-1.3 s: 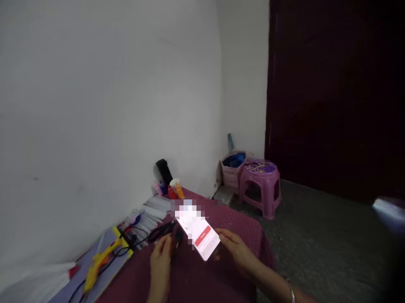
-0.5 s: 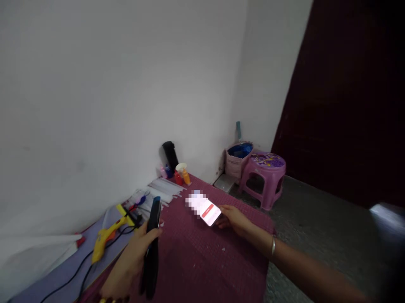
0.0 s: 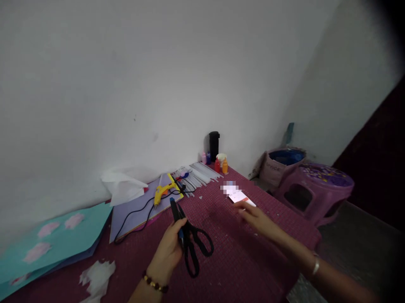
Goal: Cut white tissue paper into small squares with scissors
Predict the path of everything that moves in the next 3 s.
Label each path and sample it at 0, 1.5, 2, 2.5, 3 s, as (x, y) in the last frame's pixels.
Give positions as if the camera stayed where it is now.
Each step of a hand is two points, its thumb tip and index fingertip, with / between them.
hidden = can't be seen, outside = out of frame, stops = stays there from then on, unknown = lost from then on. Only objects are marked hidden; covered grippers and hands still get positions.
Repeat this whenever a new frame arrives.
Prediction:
black scissors: (192, 239) (250, 191) stops
long dark blue tool: (178, 223) (217, 199) stops
yellow glue gun: (163, 192) (163, 192) (162, 190) (160, 197) (188, 226)
left hand: (188, 220)/(186, 222) (214, 204)/(214, 202) (160, 194)/(157, 196) (159, 203)/(155, 203) (139, 223)/(141, 204)
right hand: (237, 211)/(234, 209) (253, 191)/(249, 189) (186, 191)/(181, 191) (173, 199)/(176, 197) (189, 238)/(187, 244)

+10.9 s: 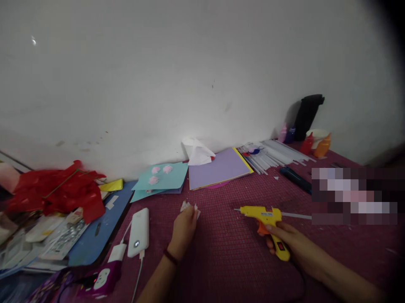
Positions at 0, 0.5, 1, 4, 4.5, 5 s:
yellow glue gun: (265, 218) (266, 194) (270, 192) (277, 189) stops
pile of small white tissue pieces: (190, 210) (242, 215) stops
large white tissue sheet: (198, 151) (198, 151) (198, 151) hidden (213, 194) (213, 194)
stack of colored paper with lavender top: (218, 169) (218, 169) (218, 169) hidden hidden (213, 152)
magenta paper circle: (216, 185) (216, 185) (216, 185) (216, 185) (217, 171) hidden
left hand: (196, 209)/(196, 215) (208, 202)/(205, 194) (204, 208)/(210, 208) unknown
right hand: (264, 224)/(262, 231) (264, 201)/(260, 206) (266, 199)/(263, 202) unknown

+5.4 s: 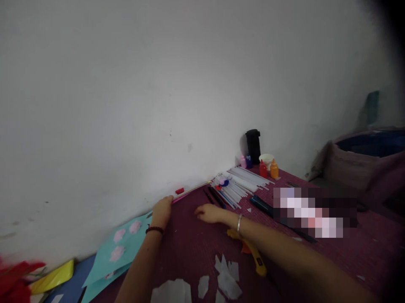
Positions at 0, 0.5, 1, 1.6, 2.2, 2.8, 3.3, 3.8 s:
stack of colored paper with lavender top: (187, 192) (192, 195) (191, 198) (193, 210) stops
teal paper with pink flowers: (118, 251) (118, 251) (118, 251) (118, 251) (128, 245) (120, 247) (124, 230) (132, 228)
dark blue paper with blossom branch: hidden hidden hidden hidden (145, 259) (145, 259) (145, 259) (136, 245)
left hand: (175, 207)/(173, 202) (177, 210)/(177, 206) (182, 217)/(180, 211) (185, 232)/(183, 224) (98, 283)/(104, 279) (127, 269)/(131, 256) (115, 244)/(118, 245) (120, 242)/(124, 241)
right hand: (197, 216)/(193, 215) (188, 225)/(186, 215) unknown

